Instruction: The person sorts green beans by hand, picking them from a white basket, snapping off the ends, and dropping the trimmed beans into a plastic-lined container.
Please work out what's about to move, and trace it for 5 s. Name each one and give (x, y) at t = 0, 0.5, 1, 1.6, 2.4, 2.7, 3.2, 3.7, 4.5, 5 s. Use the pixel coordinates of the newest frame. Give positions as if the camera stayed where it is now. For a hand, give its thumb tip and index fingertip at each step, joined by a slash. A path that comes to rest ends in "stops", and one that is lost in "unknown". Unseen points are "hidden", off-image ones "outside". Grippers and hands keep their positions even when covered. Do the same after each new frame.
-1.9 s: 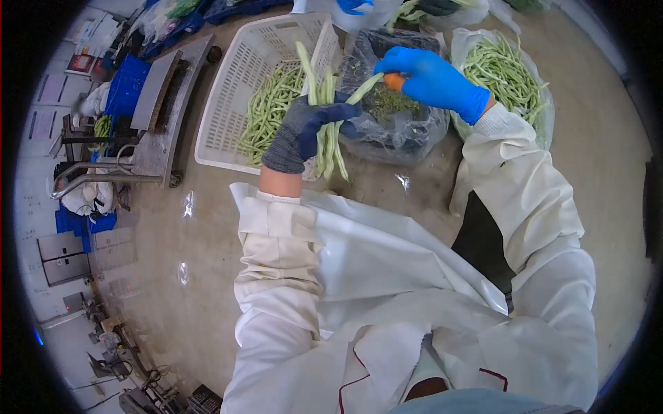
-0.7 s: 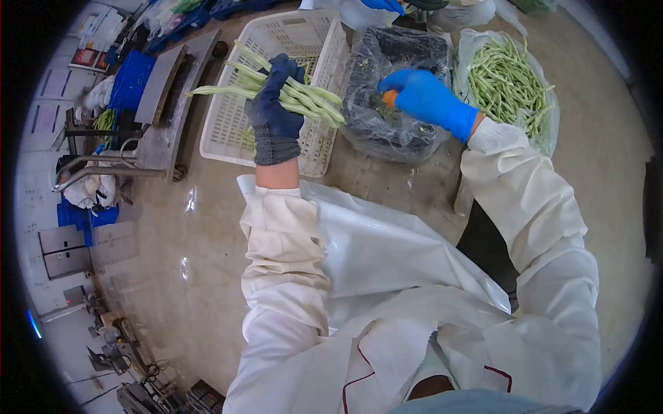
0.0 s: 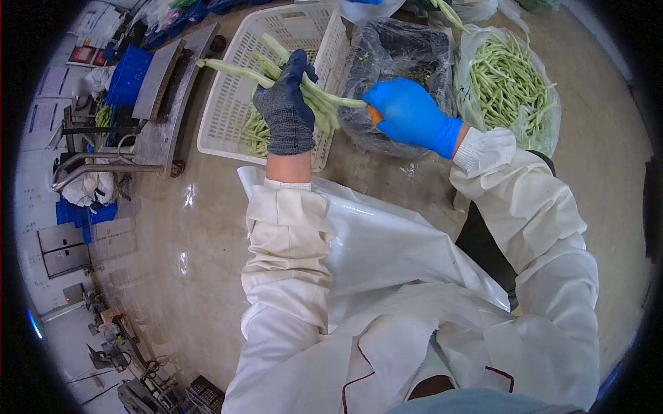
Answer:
bunch of long green beans: (290, 87) (316, 97) (223, 105) (308, 84) (287, 84) (303, 79) (343, 76) (337, 75) (272, 85) (347, 76)
left hand: (301, 57)/(294, 60) (346, 89)/(339, 85) (236, 90)/(220, 91) (310, 57)/(324, 47) (277, 57)/(277, 41) (311, 56)/(324, 34) (362, 91)/(352, 76) (365, 74)/(358, 63) (251, 63)/(253, 46) (362, 91)/(356, 79)
right hand: (376, 116)/(375, 111) (414, 36)/(406, 23) (424, 66)/(413, 46) (377, 100)/(367, 88) (382, 100)/(363, 108) (372, 126)/(358, 126) (385, 78)/(373, 67) (386, 66)/(374, 64) (371, 91)/(357, 73) (380, 85)/(377, 78)

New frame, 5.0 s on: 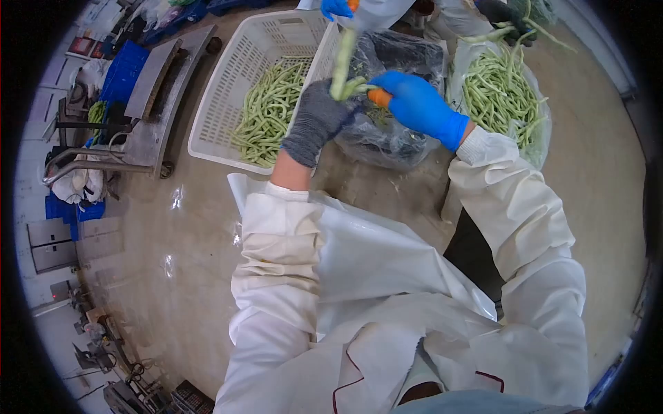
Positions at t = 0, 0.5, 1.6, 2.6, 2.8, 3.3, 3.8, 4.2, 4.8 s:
bunch of long green beans: (342, 87) (339, 90) (283, 93) (298, 88) (258, 94) (276, 91) (312, 94) (320, 94) (268, 110)
left hand: (355, 102)/(350, 90) (348, 102)/(340, 93) (306, 84)/(308, 72) (320, 67)/(319, 55) (243, 68)/(248, 51) (258, 63)/(266, 47) (324, 72)/(327, 68) (332, 77)/(339, 66) (250, 82)/(258, 83)
right hand: (374, 98)/(371, 90) (387, 94)/(373, 84) (422, 70)/(409, 55) (386, 89)/(379, 91) (414, 88)/(404, 76) (366, 111)/(344, 106) (357, 114)/(348, 106) (363, 122)/(352, 113) (415, 71)/(407, 49)

